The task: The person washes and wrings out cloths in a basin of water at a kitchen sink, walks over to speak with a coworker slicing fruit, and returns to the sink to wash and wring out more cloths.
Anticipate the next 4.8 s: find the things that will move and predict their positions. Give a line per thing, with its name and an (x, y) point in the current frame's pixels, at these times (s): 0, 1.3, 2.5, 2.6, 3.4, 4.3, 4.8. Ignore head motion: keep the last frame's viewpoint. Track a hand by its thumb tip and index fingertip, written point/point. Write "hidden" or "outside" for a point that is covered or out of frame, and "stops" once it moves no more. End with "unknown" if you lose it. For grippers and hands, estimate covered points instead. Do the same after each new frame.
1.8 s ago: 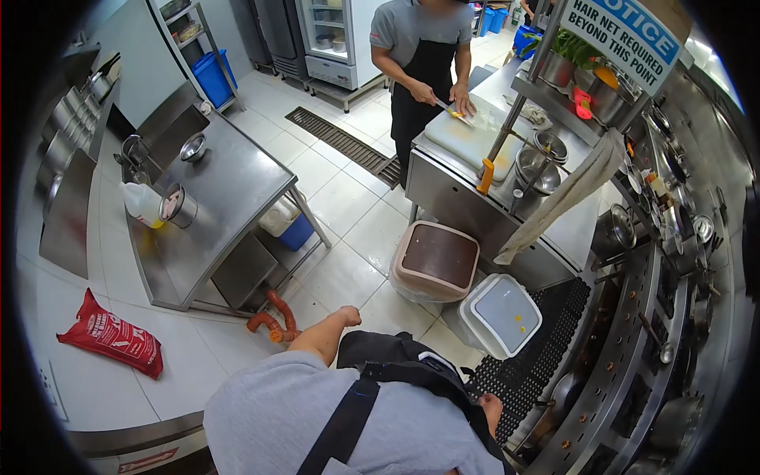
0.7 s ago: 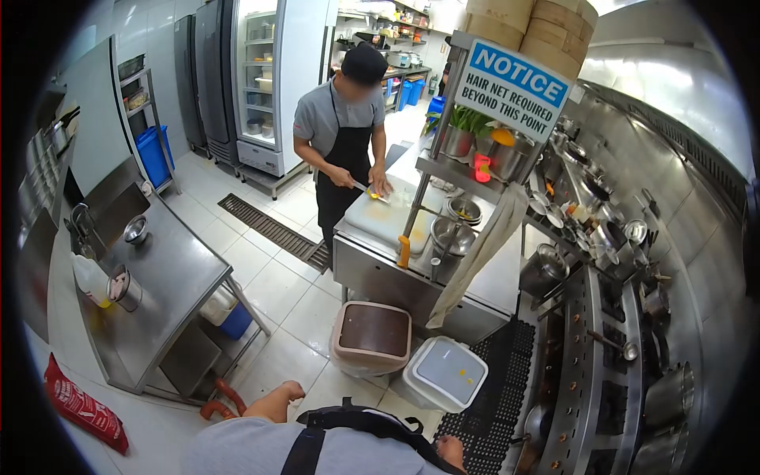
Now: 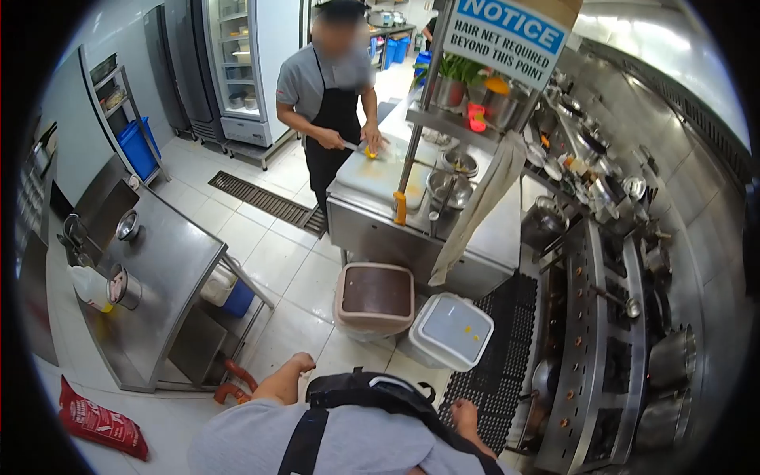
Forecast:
left hand: (313, 365)/(309, 367) (314, 358)/(313, 357) (352, 339)/(352, 331) (336, 349)/(335, 345) (348, 353)/(348, 350) (401, 434)/(398, 429) outside
right hand: (455, 404)/(456, 402) (403, 271)/(406, 243) (444, 367)/(446, 361) (453, 378)/(455, 373) (455, 402)/(458, 398) outside outside

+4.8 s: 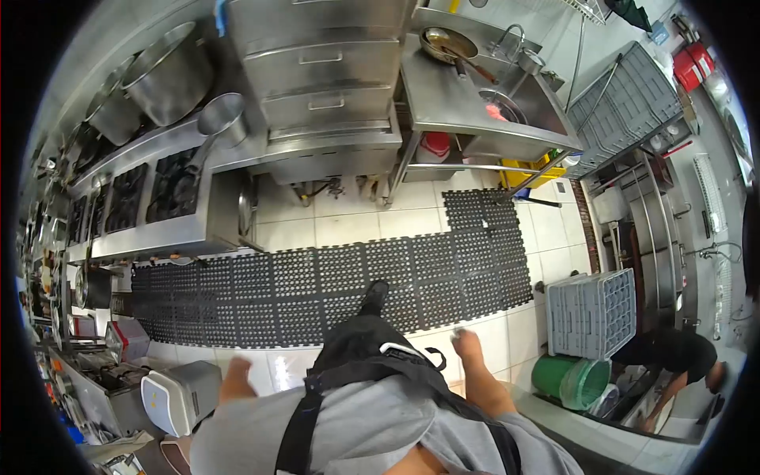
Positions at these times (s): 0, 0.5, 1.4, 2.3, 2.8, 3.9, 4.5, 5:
off-white cloth with red print: hidden hidden (498, 121) (514, 80) (509, 66) (512, 77) (543, 62) (512, 85)
left hand: (251, 363)/(249, 362) (506, 144)/(506, 139) (501, 121)/(499, 111) (514, 70)/(514, 68) (499, 67)/(494, 66) (489, 94)/(476, 90) (513, 69)/(510, 71) (508, 65)/(505, 68)
right hand: (455, 337)/(458, 333) (515, 345)/(516, 344) (593, 182)/(592, 182) (514, 74)/(512, 69) (518, 66)/(516, 62) (522, 51)/(520, 54) (568, 43)/(564, 44) (510, 76)/(508, 76)

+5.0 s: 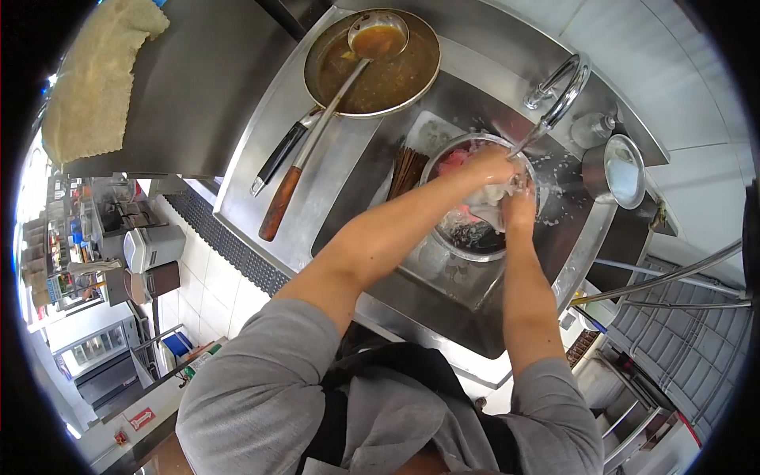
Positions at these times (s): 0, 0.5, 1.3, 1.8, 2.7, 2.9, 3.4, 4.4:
off-white cloth with red print: (493, 201) (458, 123) (501, 165) (503, 164) (481, 221) (490, 219) (480, 339) outside
left hand: (517, 155)/(512, 154) (412, 103)/(433, 100) (505, 121)/(514, 127) (502, 181)/(503, 151) (471, 238)/(474, 227) (479, 222)/(484, 208) (459, 346)/(484, 335) outside
right hand: (516, 177)/(521, 171) (493, 142)/(499, 132) (501, 166)/(519, 146) (508, 156)/(505, 143) (493, 218)/(488, 208) (500, 218)/(502, 208) (479, 353)/(500, 340) outside

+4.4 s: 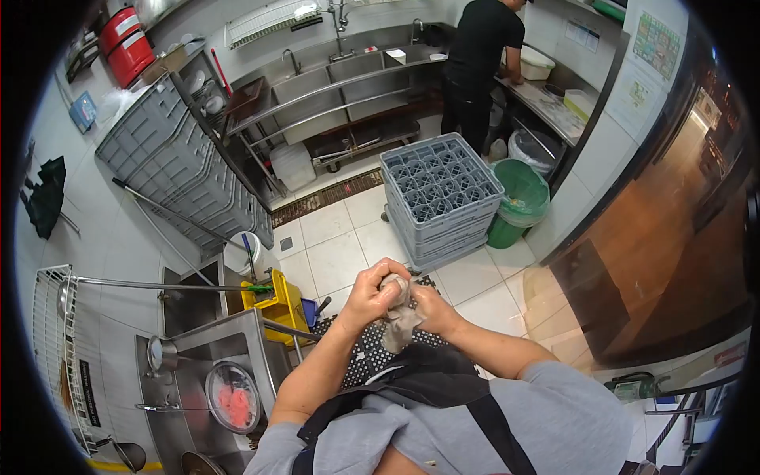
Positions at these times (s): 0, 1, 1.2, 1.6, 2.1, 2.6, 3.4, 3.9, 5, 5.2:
off-white cloth with red print: (399, 312) (393, 270) (433, 328) (422, 303) (417, 324) (388, 327) (426, 270) (464, 258) (494, 268) (433, 234)
left hand: (393, 280)/(400, 272) (380, 250)/(399, 242) (387, 297)/(405, 295) (363, 305)/(384, 300) (363, 335)/(359, 329) (354, 356)/(393, 289) (356, 350)/(384, 279) (471, 361)/(524, 316) (469, 340)/(486, 324) (447, 307)/(469, 275)
right hand: (393, 309)/(394, 280) (461, 272)/(456, 271) (478, 282)/(472, 282) (496, 266)/(492, 265) (467, 296)/(463, 293) (519, 254)/(472, 257) (558, 264)/(528, 273) (565, 297)/(530, 312) (578, 291)/(538, 285) (585, 293)/(545, 278)

